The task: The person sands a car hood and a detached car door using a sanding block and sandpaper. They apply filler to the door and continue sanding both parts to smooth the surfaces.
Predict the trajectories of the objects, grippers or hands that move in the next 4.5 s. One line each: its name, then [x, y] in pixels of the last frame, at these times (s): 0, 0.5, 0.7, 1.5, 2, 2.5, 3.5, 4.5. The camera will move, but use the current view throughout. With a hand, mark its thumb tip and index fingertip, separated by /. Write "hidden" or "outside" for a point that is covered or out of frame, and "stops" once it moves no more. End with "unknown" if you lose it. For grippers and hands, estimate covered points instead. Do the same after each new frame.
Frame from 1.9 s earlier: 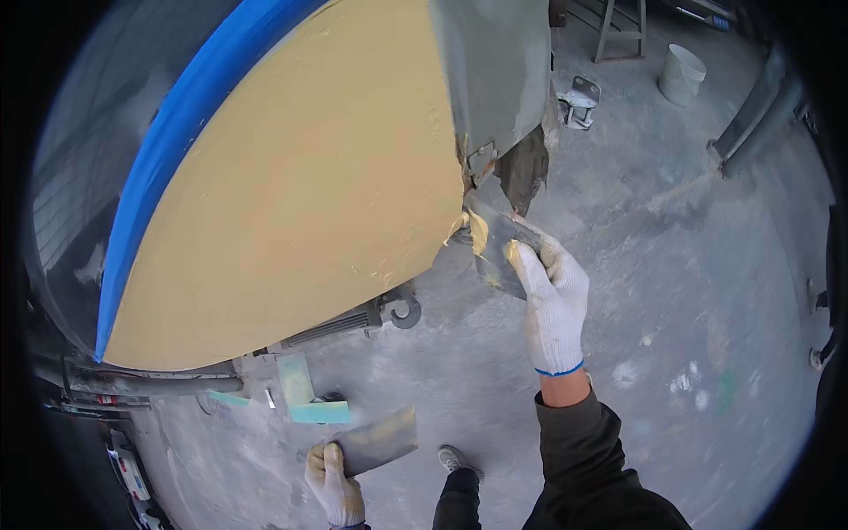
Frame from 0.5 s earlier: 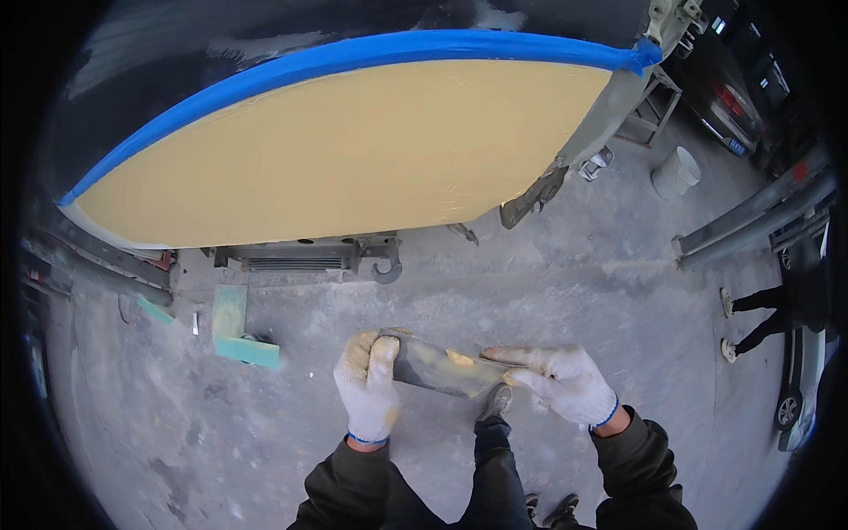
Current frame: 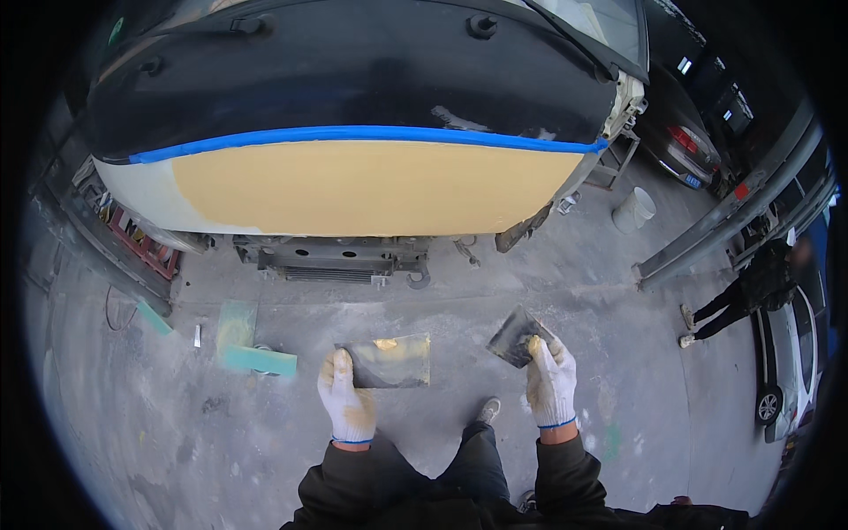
long green plastic spreader: [260, 360] [260, 360] [260, 360] [260, 360] [260, 360] [270, 340] [284, 388] [480, 389]
narrow rectangular metal putty scraper: [387, 362] [296, 397] [236, 382] [216, 397] [231, 382] [241, 380] [255, 363] [255, 363]
wide metal putty scraper: [518, 337] [419, 310] [391, 308] [240, 383] [247, 383] [255, 379] [250, 364] hidden
left hand: [340, 356]/[352, 353] [267, 382]/[279, 371] [248, 372]/[257, 368] [209, 405]/[215, 405] [234, 401]/[234, 405] [243, 398]/[242, 399] [269, 415]/[276, 416] [423, 406]/[440, 387]
right hand: [532, 341]/[530, 326] [446, 310]/[445, 299] [414, 302]/[409, 291] [249, 374]/[255, 374] [264, 381]/[268, 380] [295, 356]/[297, 355] [287, 420]/[289, 421] [477, 399]/[473, 373]

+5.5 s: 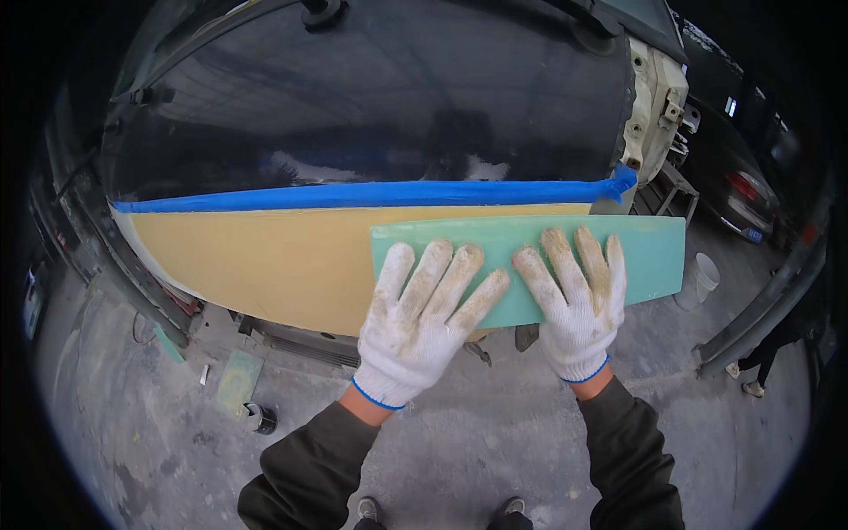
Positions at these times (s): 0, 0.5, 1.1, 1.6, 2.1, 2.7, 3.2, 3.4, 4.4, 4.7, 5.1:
long green plastic spreader: [527, 269] [529, 256] [531, 254] [518, 265] [499, 310] [470, 423] [462, 477] [460, 467] [469, 349] [453, 337] [450, 354]
left hand: [460, 305]/[494, 273] [455, 293]/[495, 266] [457, 290]/[494, 263] [448, 297]/[484, 273] [437, 334]/[464, 316] [426, 446]/[434, 434] [428, 502]/[443, 490] [427, 498]/[445, 485] [424, 381]/[437, 371] [394, 376]/[402, 364] [401, 384]/[403, 374]
right hand: [543, 283]/[525, 256] [533, 273]/[519, 247] [527, 267]/[513, 248] [517, 283]/[506, 261] [497, 323]/[483, 310] [466, 434]/[454, 423] [470, 488]/[457, 468] [473, 476]/[460, 454] [466, 360]/[459, 357] [438, 355]/[430, 348] [440, 368]/[431, 360]

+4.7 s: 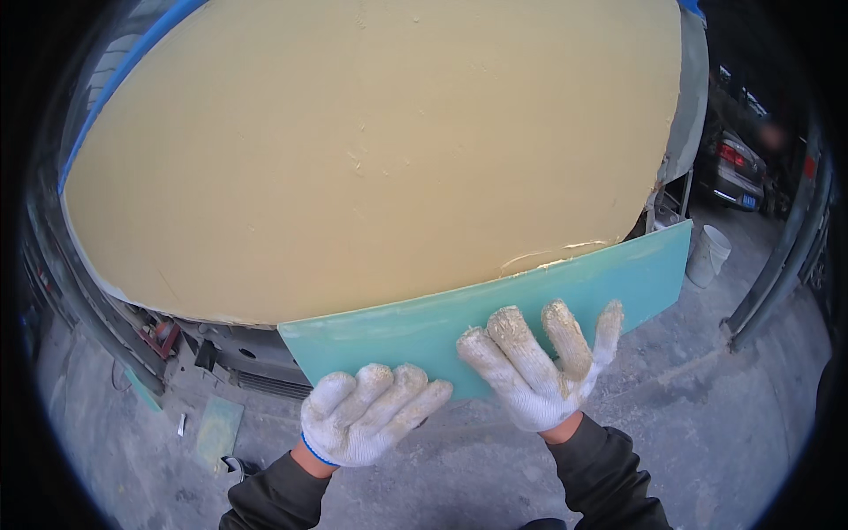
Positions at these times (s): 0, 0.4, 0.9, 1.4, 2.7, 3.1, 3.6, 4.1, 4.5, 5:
long green plastic spreader: [493, 326] [485, 361] [481, 309] [518, 411] [589, 99] [566, 244] [522, 391] [604, 136] [584, 76] [561, 162]
left hand: [401, 405]/[413, 381] [413, 419]/[415, 402] [368, 369]/[372, 364] [419, 478]/[445, 454] [525, 201]/[580, 128] [482, 328]/[534, 285] [454, 455]/[480, 440] [503, 282]/[593, 160] [490, 192]/[561, 87] [476, 263]/[531, 183]
right hand: [476, 356]/[464, 338] [477, 383]/[462, 370] [460, 331]/[445, 317] [533, 430]/[524, 406] [621, 143]/[608, 84] [565, 279]/[566, 227] [520, 414]/[509, 400] [633, 212]/[623, 120] [623, 124]/[599, 54] [587, 208]/[569, 156]

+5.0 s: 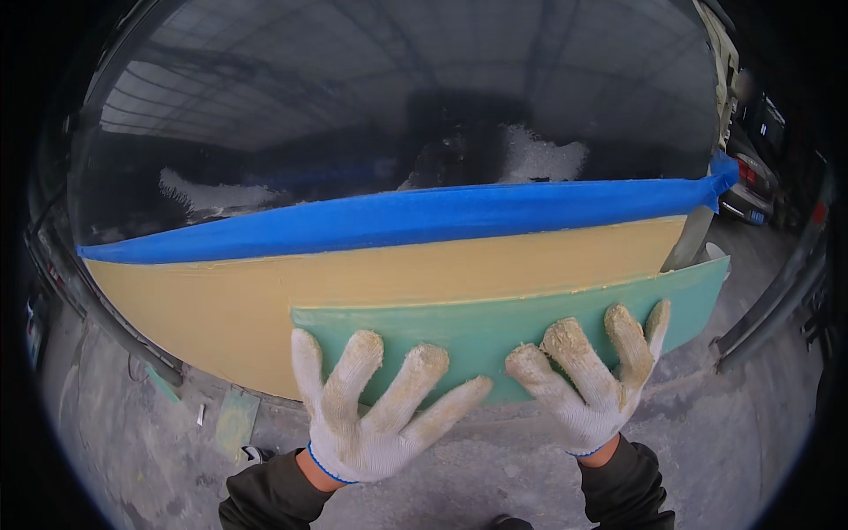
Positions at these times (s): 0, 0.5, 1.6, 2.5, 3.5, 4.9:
long green plastic spreader: [514, 342] [492, 411] hidden hidden [152, 457] [204, 407]
left hand: [445, 400]/[477, 381] [428, 437]/[447, 430] unknown
right hand: [528, 370]/[512, 357] [471, 425]/[467, 417] unknown

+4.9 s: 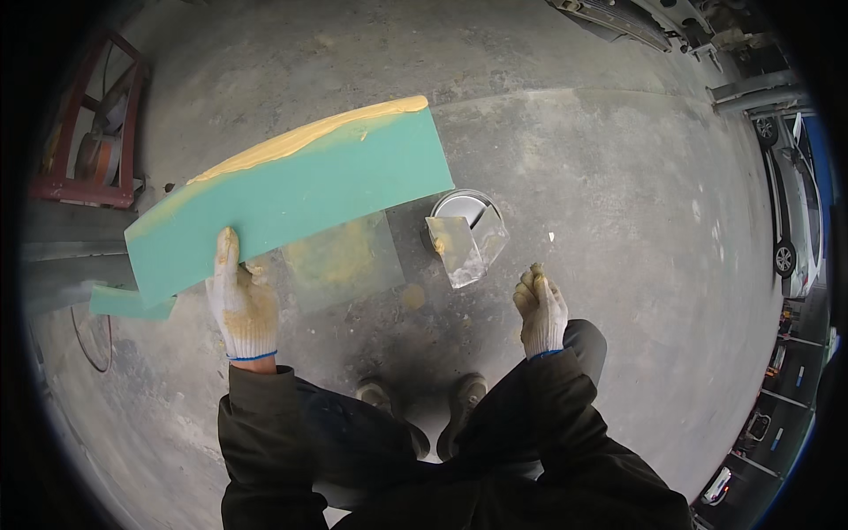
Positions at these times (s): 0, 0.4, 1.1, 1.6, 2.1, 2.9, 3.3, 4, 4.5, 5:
long green plastic spreader: [294, 195] [331, 195] [314, 193] [321, 189] [286, 184] [320, 206] [300, 211] [349, 212] [324, 204] [265, 199]
narrow rectangular metal putty scraper: [454, 250] [454, 250] [472, 236] [382, 231] [331, 268] [316, 334] [341, 344] [420, 351] [350, 344] [347, 283]
wide metal putty scraper: [489, 236] [490, 240] [517, 250] [451, 281] [486, 237] [482, 202] [448, 215] [412, 168] [524, 222] [490, 148]
left hand: [225, 239]/[228, 222] [261, 226]/[265, 214] [300, 211]/[306, 204] [316, 207]/[331, 201] [287, 199]/[292, 202] [284, 224]/[290, 235] [304, 223]/[320, 241] [386, 248]/[381, 257] [325, 230]/[326, 237] [295, 216]/[290, 206]
right hand: [540, 273]/[530, 266] [482, 263]/[483, 262] [485, 276]/[486, 262] [389, 283]/[401, 272] [488, 255]/[484, 236] [497, 185]/[486, 180] [459, 195]/[450, 200] [440, 138]/[432, 153] [506, 198]/[501, 217] [484, 125]/[477, 157]

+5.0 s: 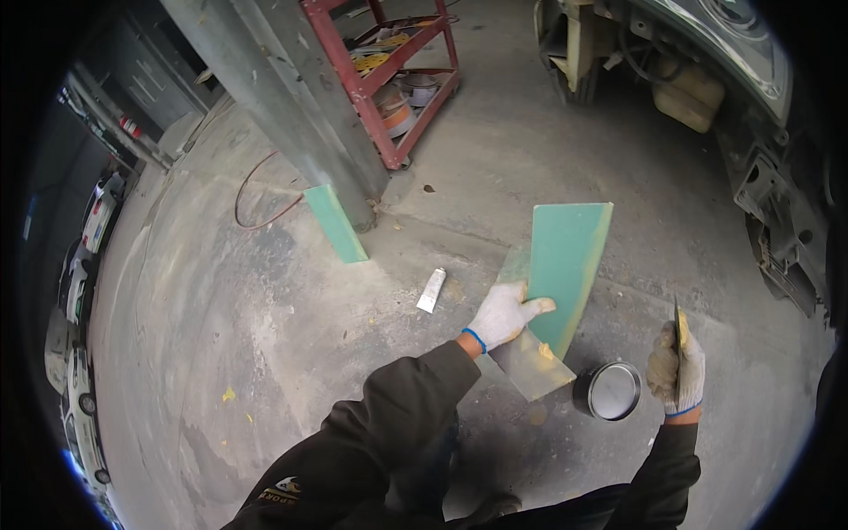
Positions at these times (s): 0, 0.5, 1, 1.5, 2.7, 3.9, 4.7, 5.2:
long green plastic spreader: [563, 281] [378, 199] [370, 195] stops
narrow rectangular metal putty scraper: [533, 366] [408, 227] [399, 218] [408, 262] hidden hidden hidden hidden
wide metal putty scraper: [678, 342] [627, 413] [629, 415] [628, 412] hidden hidden hidden hidden
left hand: [547, 301]/[541, 291] [385, 211]/[383, 209] [376, 203]/[371, 207] [384, 252]/[386, 255] unknown
right hand: [682, 326]/[666, 343] [638, 391]/[626, 385] [637, 410]/[625, 403] [650, 405]/[637, 398] unknown

